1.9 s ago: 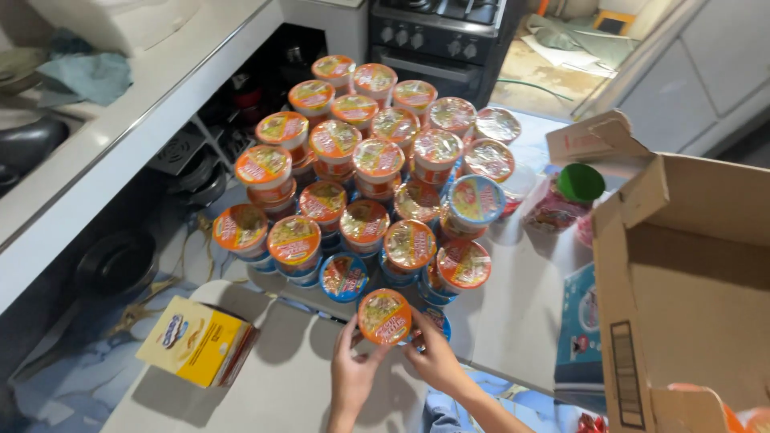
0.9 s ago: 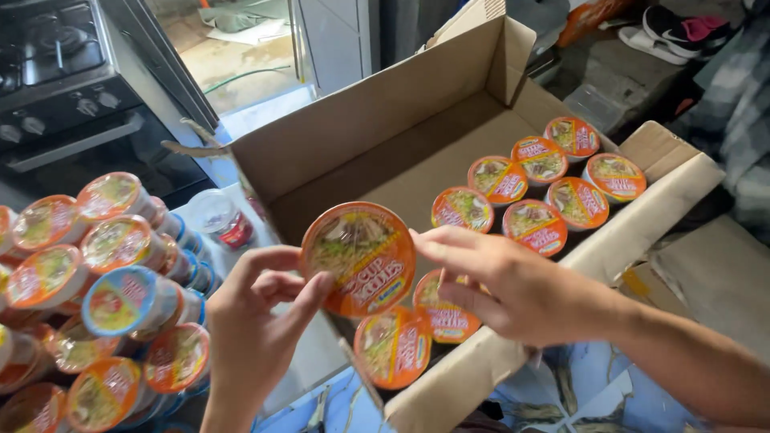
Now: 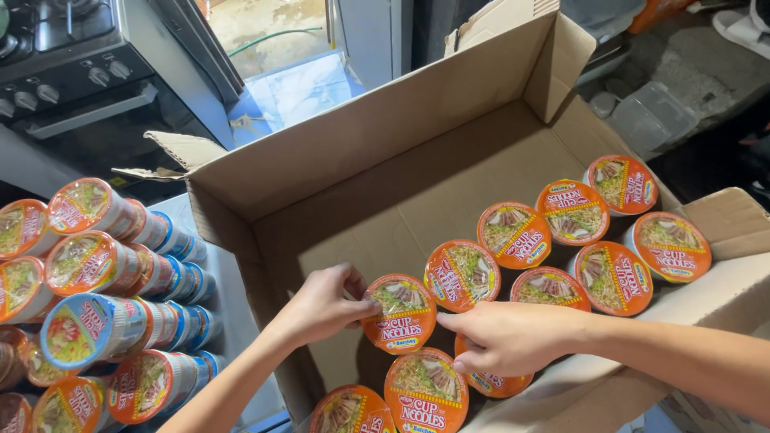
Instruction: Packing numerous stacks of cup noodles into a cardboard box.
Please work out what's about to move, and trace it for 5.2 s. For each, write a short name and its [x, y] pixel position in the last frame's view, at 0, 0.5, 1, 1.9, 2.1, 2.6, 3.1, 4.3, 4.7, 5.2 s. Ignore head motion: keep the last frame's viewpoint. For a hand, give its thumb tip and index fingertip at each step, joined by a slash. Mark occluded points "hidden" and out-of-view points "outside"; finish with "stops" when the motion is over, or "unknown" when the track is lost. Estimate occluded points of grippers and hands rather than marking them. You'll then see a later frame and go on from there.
red-orange-lidded noodle cup: [141, 385] [141, 385] [141, 385] [97, 400] [115, 390] [296, 319] [319, 335] [319, 351] stops
orange-lidded noodle cup: [66, 409] [66, 409] [66, 409] [66, 409] [66, 409] [66, 409] [66, 409] [66, 409] [73, 392] [40, 432]
left hand: [379, 306]/[361, 298] [353, 306]/[333, 290] outside outside outside [262, 334]/[258, 333] [292, 339]/[281, 336] outside [91, 417]/[52, 408] outside
right hand: [457, 370]/[441, 319] [452, 323]/[453, 307] outside/[164, 429] [136, 414]/[120, 370] [151, 398]/[128, 351] [356, 337]/[326, 303] [372, 354]/[385, 347] [118, 417]/[112, 374] [104, 410]/[103, 343] outside/[75, 389]

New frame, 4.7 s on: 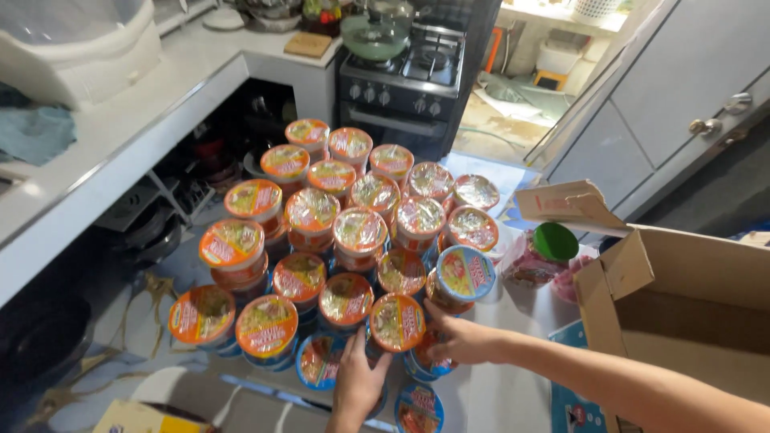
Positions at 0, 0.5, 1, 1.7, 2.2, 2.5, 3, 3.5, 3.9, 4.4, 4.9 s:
orange-lidded noodle cup: [397, 322] [433, 346] [769, 393] outside outside outside outside stops
orange-lidded noodle cup: [267, 325] [267, 325] [267, 325] [267, 325] [267, 325] [267, 325] [267, 325] [267, 325] [267, 325] [267, 325] [271, 346]
left hand: [391, 350]/[364, 321] [426, 384]/[397, 333] [668, 409]/[661, 349] outside outside outside outside outside [391, 351]/[394, 341] [256, 359]/[236, 348] [255, 372]/[248, 360]
right hand: [431, 356]/[432, 301] [480, 382]/[455, 329] outside outside outside outside outside outside [544, 389]/[512, 370] [331, 386]/[320, 333] [315, 381]/[299, 335]

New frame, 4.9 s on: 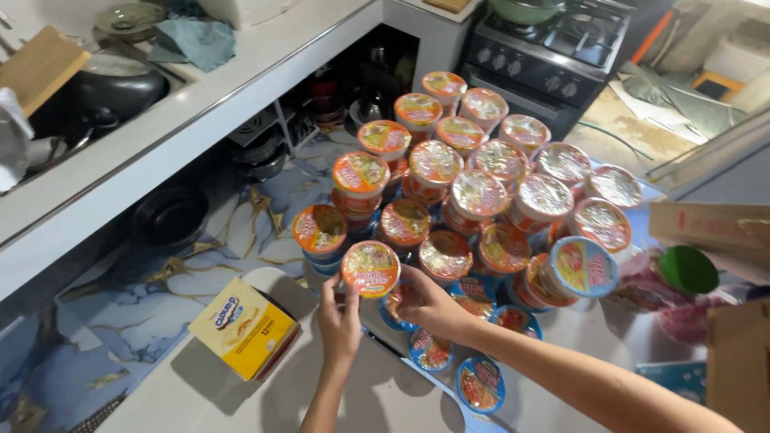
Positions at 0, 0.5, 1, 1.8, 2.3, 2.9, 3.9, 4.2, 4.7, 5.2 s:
orange-lidded noodle cup: [371, 268] [531, 308] outside outside outside outside hidden hidden hidden hidden
orange-lidded noodle cup: [320, 229] [320, 229] [320, 229] [320, 229] [320, 229] [320, 229] [320, 229] [320, 229] [316, 237] [332, 267]
left hand: [353, 285]/[347, 274] [494, 322]/[480, 303] outside outside outside outside [496, 297]/[480, 264] [333, 288]/[318, 269] [291, 255]/[276, 239] [297, 283]/[294, 273]
right hand: [402, 311]/[394, 267] [574, 354]/[562, 295] outside outside outside outside [656, 412]/[625, 361] [443, 333]/[427, 304] [330, 257]/[343, 239] [360, 281]/[355, 271]

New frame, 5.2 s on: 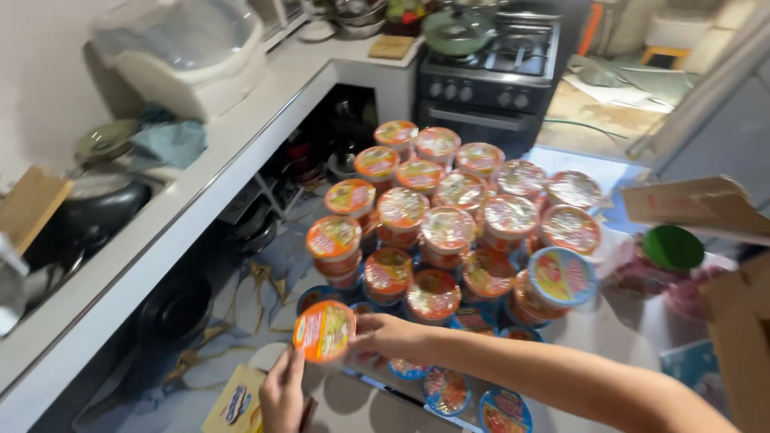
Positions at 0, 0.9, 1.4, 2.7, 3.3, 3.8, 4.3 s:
orange-lidded noodle cup: [324, 331] outside outside outside outside stops
left hand: [295, 355]/[291, 344] outside outside outside outside/[743, 278] [338, 305]/[316, 287] [343, 288]/[309, 252]
right hand: [350, 339]/[345, 330] outside outside outside outside [434, 323]/[420, 308] [350, 285]/[350, 235]

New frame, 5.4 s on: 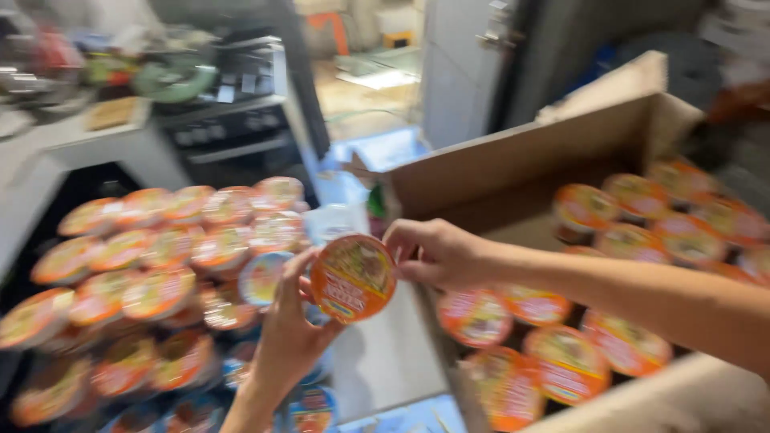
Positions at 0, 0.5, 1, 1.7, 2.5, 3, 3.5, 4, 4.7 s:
orange-lidded noodle cup: [353, 278] [581, 209] [551, 230] [558, 238] stops
orange-lidded noodle cup: [158, 295] [158, 295] [158, 295] [158, 295] [158, 295] [158, 295] [172, 307] [297, 280] [492, 238]
left hand: [350, 318]/[309, 254] [566, 249]/[549, 177] [534, 269]/[515, 209] [523, 250]/[492, 196] outside/[142, 417] [130, 410]/[114, 394] [160, 333]/[130, 326] [172, 310]/[166, 277] [471, 249]/[461, 227]
right hand: [398, 273]/[391, 256] [607, 214]/[602, 202] [580, 235]/[581, 231] [626, 202]/[598, 187] [207, 335]/[213, 329] [181, 318]/[185, 306] [189, 332]/[204, 286] [75, 289]/[91, 272] [532, 223]/[518, 219]

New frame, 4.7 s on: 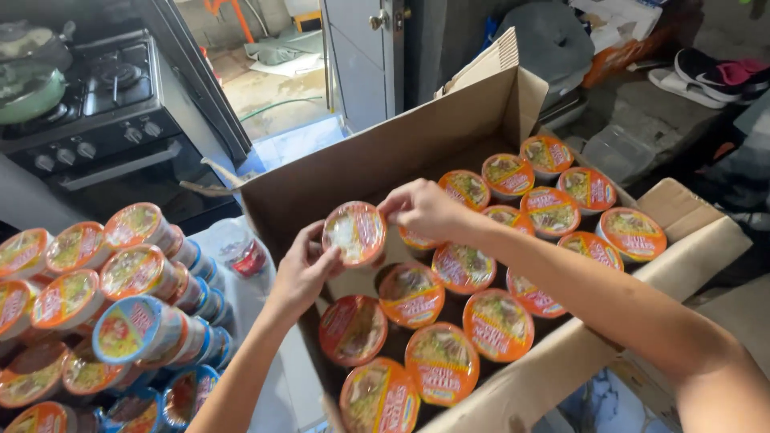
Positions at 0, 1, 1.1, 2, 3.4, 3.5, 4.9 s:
orange-lidded noodle cup: [355, 233] [377, 242] [374, 244] hidden hidden [265, 306] [265, 306]
orange-lidded noodle cup: outside outside outside outside [239, 301] [266, 283] [290, 297]
left hand: [336, 248]/[329, 226] [370, 259]/[343, 249] [367, 260]/[338, 243] outside [224, 316]/[204, 314] [251, 299]/[228, 295] [233, 321]/[218, 298]
right hand: [390, 213]/[377, 211] [449, 200]/[439, 180] [448, 195]/[437, 178] [88, 420]/[90, 402] [270, 274]/[274, 271] [297, 258]/[298, 254] [257, 295]/[267, 287]

